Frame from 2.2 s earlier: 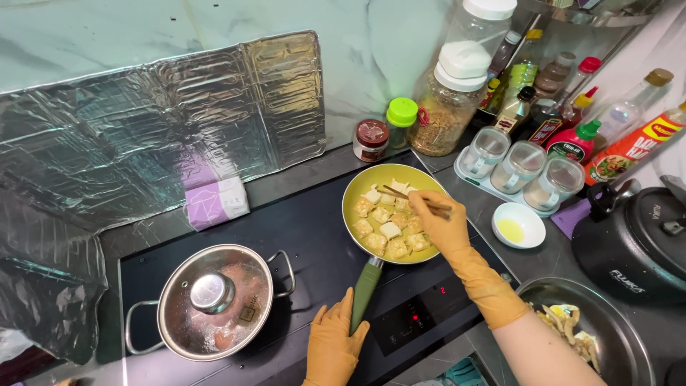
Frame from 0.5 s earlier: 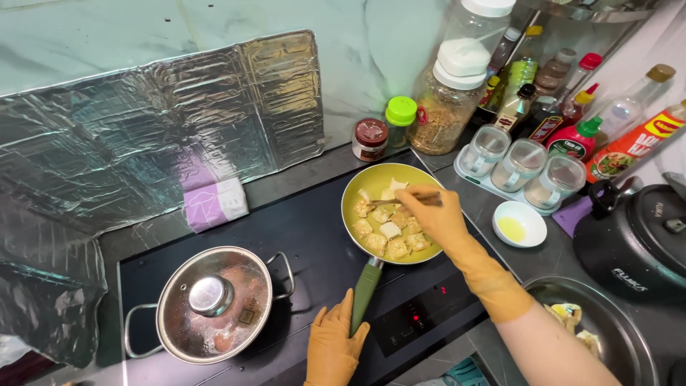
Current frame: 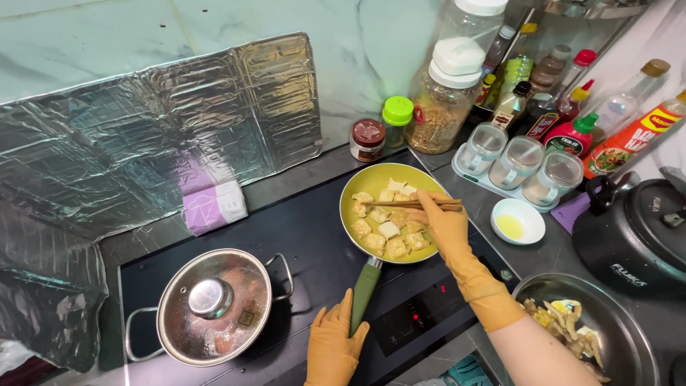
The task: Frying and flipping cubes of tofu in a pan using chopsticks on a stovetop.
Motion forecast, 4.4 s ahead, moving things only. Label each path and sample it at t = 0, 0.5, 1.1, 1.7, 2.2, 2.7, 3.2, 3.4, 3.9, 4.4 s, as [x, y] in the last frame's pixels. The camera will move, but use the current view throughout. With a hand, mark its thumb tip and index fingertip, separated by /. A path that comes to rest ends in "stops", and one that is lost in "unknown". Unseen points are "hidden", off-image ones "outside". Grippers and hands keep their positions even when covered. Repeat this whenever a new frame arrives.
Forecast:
pair of wooden chopsticks: [413, 203] [414, 203] [416, 215] [482, 228] [458, 237] [445, 234] [449, 241] [451, 239] [462, 246] [451, 248]
right hand: [418, 192]/[412, 195] [418, 193]/[411, 198] [421, 207]/[415, 207] [485, 219]/[487, 219] [459, 228]/[455, 228] [442, 225]/[436, 232] [452, 230]/[446, 233] [458, 228]/[451, 233] [468, 231]/[456, 236] [463, 235]/[449, 239]

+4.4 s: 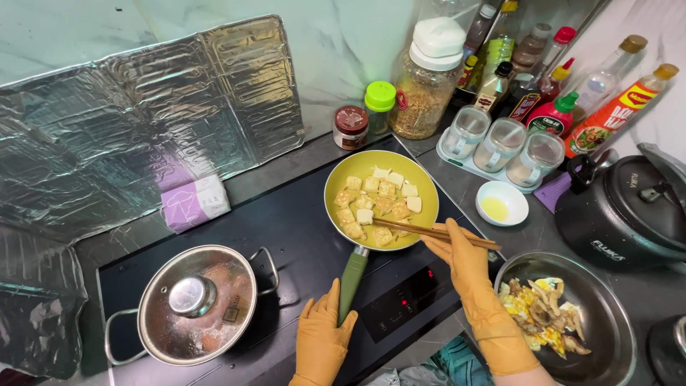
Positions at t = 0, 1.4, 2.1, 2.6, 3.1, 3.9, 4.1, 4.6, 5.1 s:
pair of wooden chopsticks: [435, 233] [417, 233] [418, 239] [436, 236] [454, 230] [456, 227] [454, 226] [449, 229] [429, 214]
right hand: [447, 219]/[433, 224] [414, 228]/[410, 226] [413, 229]/[408, 229] [425, 226]/[418, 221] [453, 219]/[450, 217] [457, 215]/[451, 217] [456, 215]/[446, 216] [453, 217]/[441, 221] [424, 212]/[422, 216]

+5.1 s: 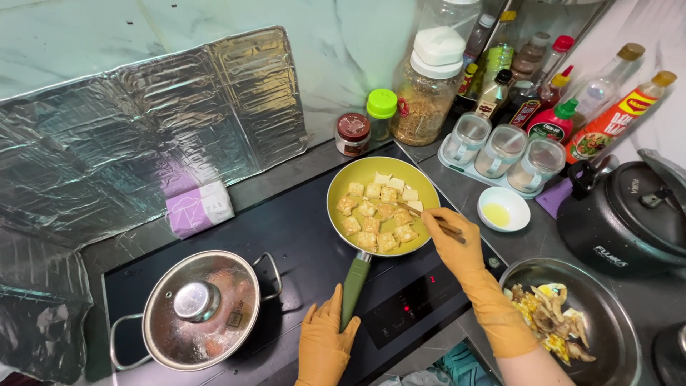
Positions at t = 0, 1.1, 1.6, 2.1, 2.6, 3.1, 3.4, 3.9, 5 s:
pair of wooden chopsticks: [431, 220] [438, 201] [426, 195] [430, 202] [440, 203] [427, 207] [422, 211] [430, 203] [439, 192]
right hand: [426, 217]/[423, 221] [433, 192]/[430, 198] [427, 184]/[420, 190] [430, 188]/[421, 199] [441, 192]/[437, 196] [425, 205]/[421, 210] [417, 203]/[413, 209] [429, 192]/[425, 197] [438, 181]/[433, 187]

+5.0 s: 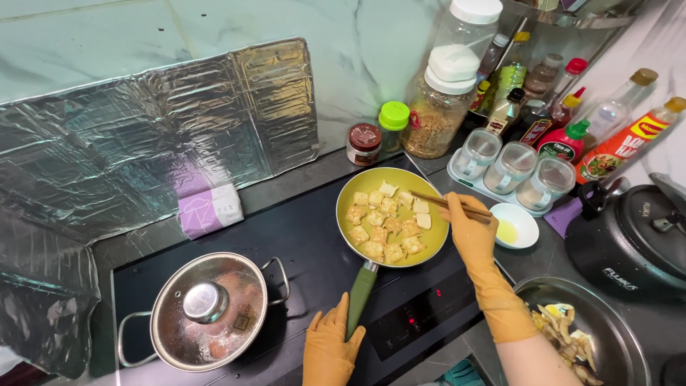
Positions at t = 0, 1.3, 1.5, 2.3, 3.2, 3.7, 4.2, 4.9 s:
pair of wooden chopsticks: [451, 206] [416, 210] [409, 214] [419, 205] [423, 204] [413, 203] [401, 205] [398, 206]
tofu cube: [387, 189] [387, 189] [387, 189] [388, 190] [395, 178] [376, 177] [368, 175] [366, 184]
right hand: [451, 195]/[445, 201] [411, 205]/[406, 209] [406, 210]/[401, 214] [413, 199]/[412, 200] [418, 202]/[415, 200] [408, 200]/[404, 197] [398, 204]/[394, 201] [394, 204]/[388, 200]

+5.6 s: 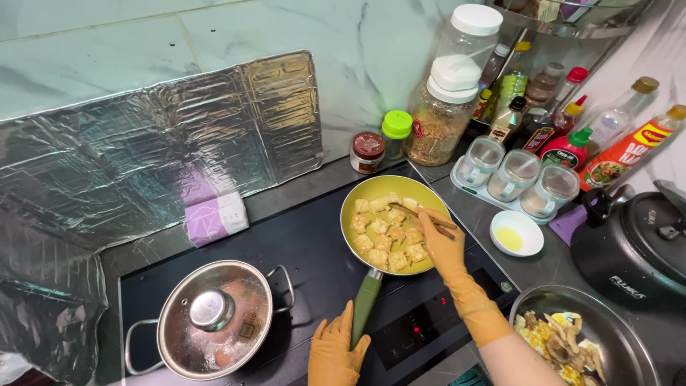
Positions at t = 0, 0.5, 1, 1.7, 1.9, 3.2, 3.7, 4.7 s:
pair of wooden chopsticks: [423, 219] [432, 218] [444, 216] [455, 240] [460, 240] [443, 235] [457, 231] [454, 230]
tofu cube: [409, 204] [411, 205] [422, 215] [426, 215] [430, 206] [422, 194] [421, 199] [421, 203]
right hand: [421, 215]/[417, 211] [432, 214]/[425, 211] [447, 211]/[444, 206] [457, 233]/[451, 232] [462, 234]/[454, 231] [439, 238]/[434, 229] [464, 226]/[455, 226] [465, 226]/[454, 224]

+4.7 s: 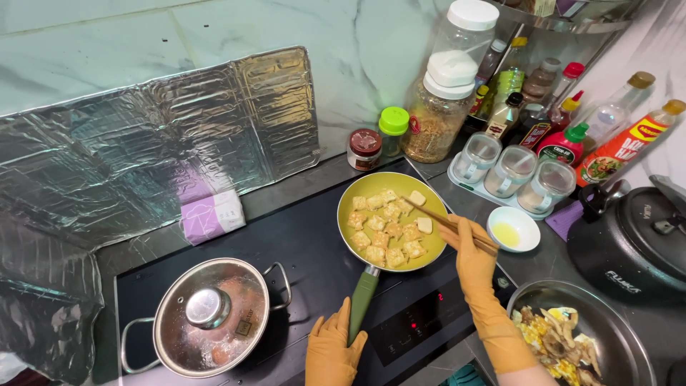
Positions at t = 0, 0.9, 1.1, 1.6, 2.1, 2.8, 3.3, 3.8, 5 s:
pair of wooden chopsticks: [450, 225] [469, 240] [467, 239] [452, 243] [458, 238] [457, 236] [464, 237] [451, 237] [477, 239]
tofu cube: [424, 225] [426, 225] [424, 215] stops
right hand: [462, 221]/[450, 220] [474, 227]/[462, 235] [468, 231]/[460, 231] [448, 243]/[442, 248] [453, 237]/[450, 234] [449, 241]/[447, 238] [457, 239]/[458, 231] [444, 237]/[441, 233] [479, 231]/[471, 231]

